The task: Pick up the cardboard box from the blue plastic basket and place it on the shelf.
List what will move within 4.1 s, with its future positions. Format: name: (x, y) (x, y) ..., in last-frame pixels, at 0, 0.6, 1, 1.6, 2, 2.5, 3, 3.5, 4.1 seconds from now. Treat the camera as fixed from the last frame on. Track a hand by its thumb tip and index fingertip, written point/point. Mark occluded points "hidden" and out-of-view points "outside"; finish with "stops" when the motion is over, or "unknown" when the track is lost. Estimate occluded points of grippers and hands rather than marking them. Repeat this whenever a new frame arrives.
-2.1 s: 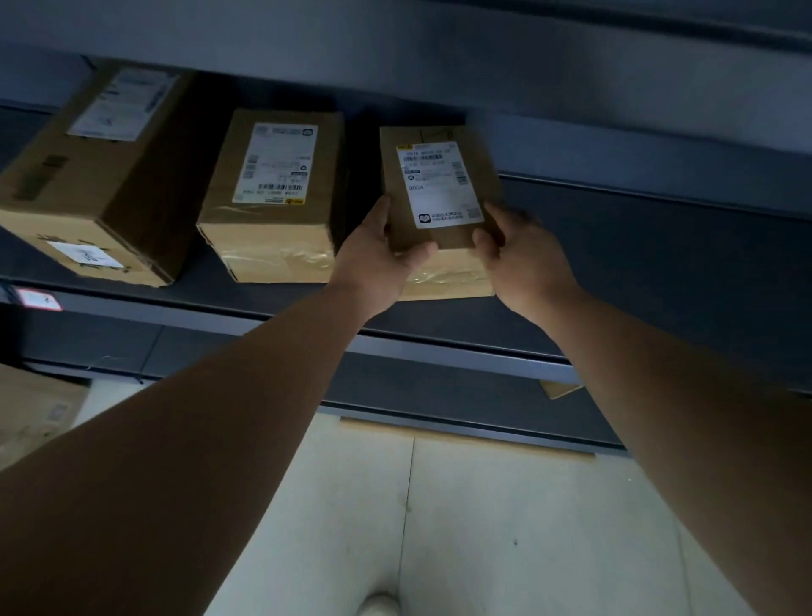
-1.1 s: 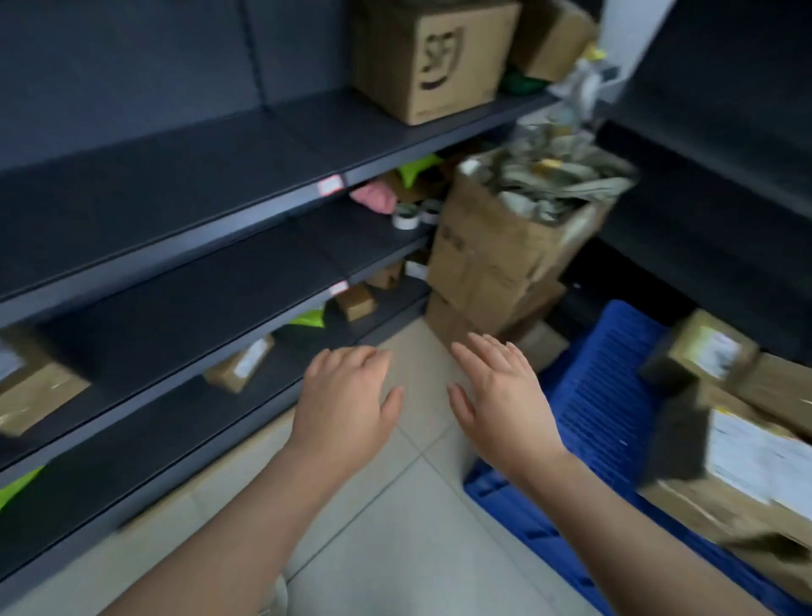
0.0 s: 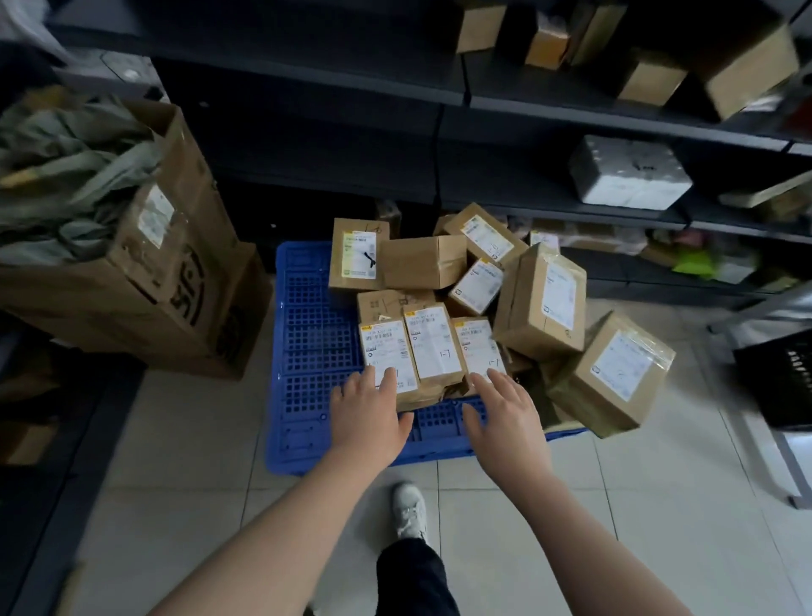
small narrow labelled cardboard box: (387, 357) (386, 352) (357, 359) (170, 431) hidden hidden hidden hidden hidden
small narrow labelled cardboard box: (433, 343) (433, 343) (434, 337) (289, 332) outside hidden hidden hidden hidden
left hand: (412, 404)/(392, 364) (418, 380)/(382, 342) (392, 394)/(353, 356) (249, 448)/(149, 427) unknown
right hand: (467, 402)/(472, 367) (453, 364)/(455, 333) (415, 370)/(428, 323) (297, 394)/(283, 313) outside unknown

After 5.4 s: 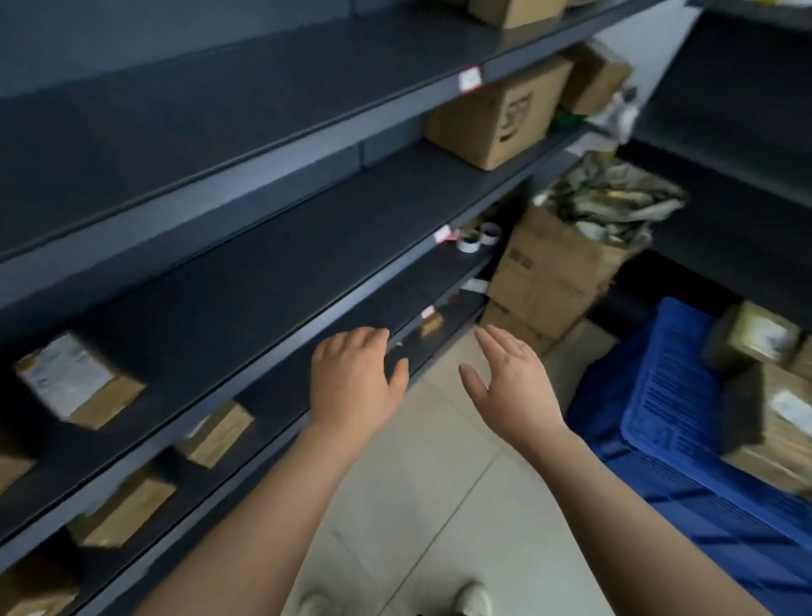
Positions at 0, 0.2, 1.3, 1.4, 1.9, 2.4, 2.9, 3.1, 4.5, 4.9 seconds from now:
large cardboard box printed BOPP: (771, 425) (771, 425) (771, 425) (771, 425) (775, 427) (773, 435) outside outside (161, 55) outside
left hand: (398, 366)/(380, 344) (551, 370)/(528, 344) outside outside (804, 440)/(783, 397) outside/(777, 403) outside outside (151, 82)/outside outside
right hand: (460, 363)/(476, 324) (619, 383)/(634, 344) outside outside outside outside outside outside (210, 23)/outside outside

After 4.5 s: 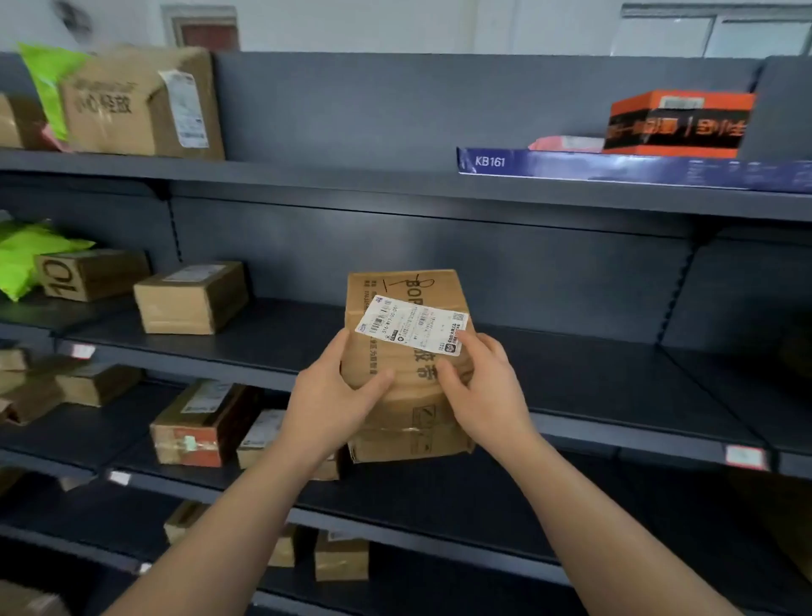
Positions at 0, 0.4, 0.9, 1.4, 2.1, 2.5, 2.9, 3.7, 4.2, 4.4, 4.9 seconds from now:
large cardboard box printed BOPP: (409, 359) (325, 313) (278, 297) (276, 298) (273, 306) stops
left hand: (394, 368)/(375, 322) (310, 300)/(282, 277) (256, 269)/(247, 260) (248, 268)/(247, 266) (378, 382)/(382, 361) outside unknown
right hand: (440, 354)/(449, 322) (347, 291)/(354, 276) (292, 270)/(304, 266) (285, 267)/(301, 271) (408, 386)/(448, 363) outside unknown

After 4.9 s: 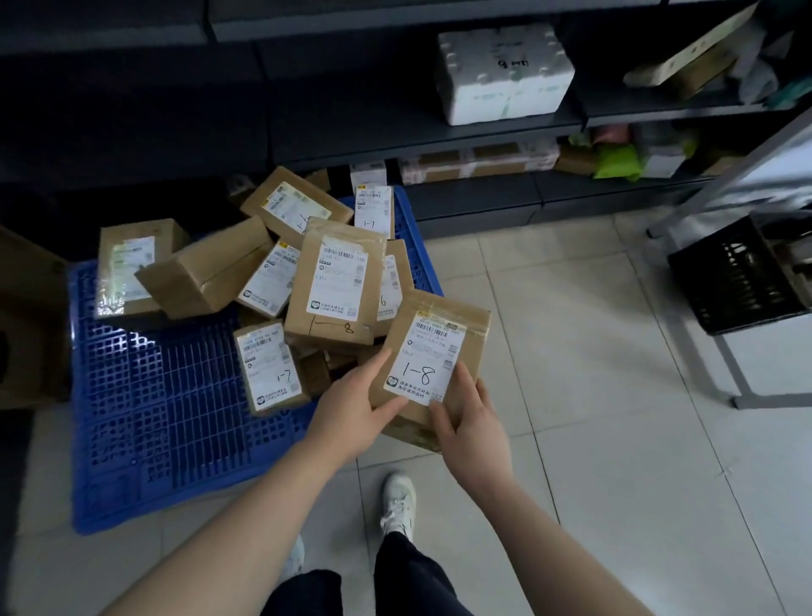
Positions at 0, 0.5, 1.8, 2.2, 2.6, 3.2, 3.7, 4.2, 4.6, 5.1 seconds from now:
cardboard box with 1-8 written on its label: (429, 362) (310, 275) hidden outside outside outside outside outside stops
left hand: (407, 396)/(390, 340) (280, 358)/(218, 278) unknown
right hand: (434, 398)/(452, 354) (324, 337)/(338, 253) unknown

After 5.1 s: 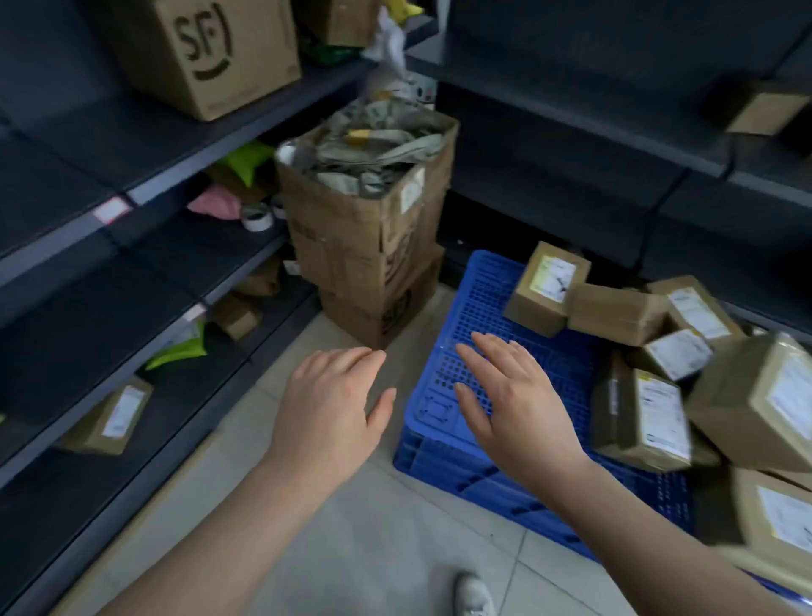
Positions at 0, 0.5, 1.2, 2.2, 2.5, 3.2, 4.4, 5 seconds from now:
cardboard box with 1-8 written below its label: (759, 400) (759, 400) (776, 401) outside outside (193, 467) (77, 379) (15, 352)
left hand: (389, 392)/(377, 361) (740, 420)/(720, 381) (797, 409)/(787, 362) outside outside outside (94, 403)/(36, 394) (42, 367)/(2, 359)
right hand: (460, 384)/(462, 351) outside outside outside outside (293, 606)/(219, 428) (105, 385)/(81, 354) (49, 348)/(34, 321)

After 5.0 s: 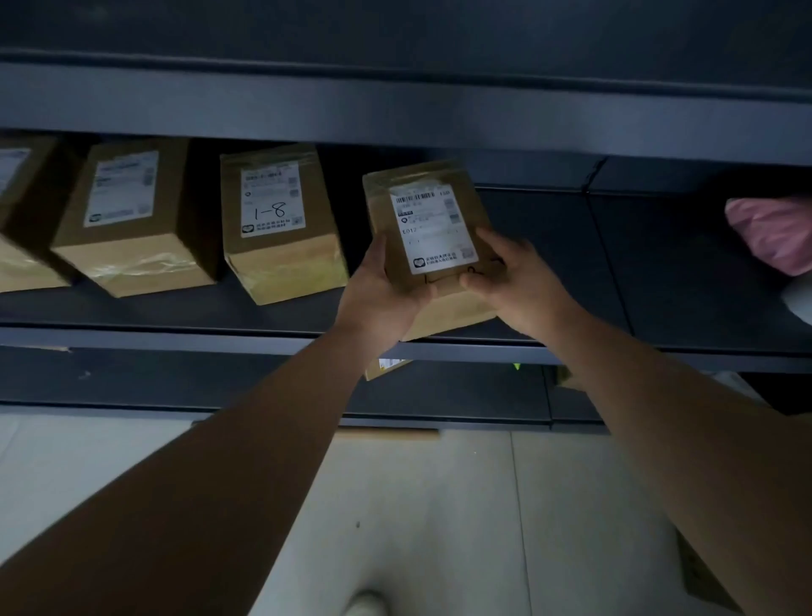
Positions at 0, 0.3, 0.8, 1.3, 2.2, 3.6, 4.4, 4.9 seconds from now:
left hand: (436, 291)/(413, 239) (424, 269)/(392, 224) (436, 278)/(425, 260) outside unknown
right hand: (462, 271)/(480, 219) (451, 254)/(467, 210) (499, 271)/(500, 247) outside unknown

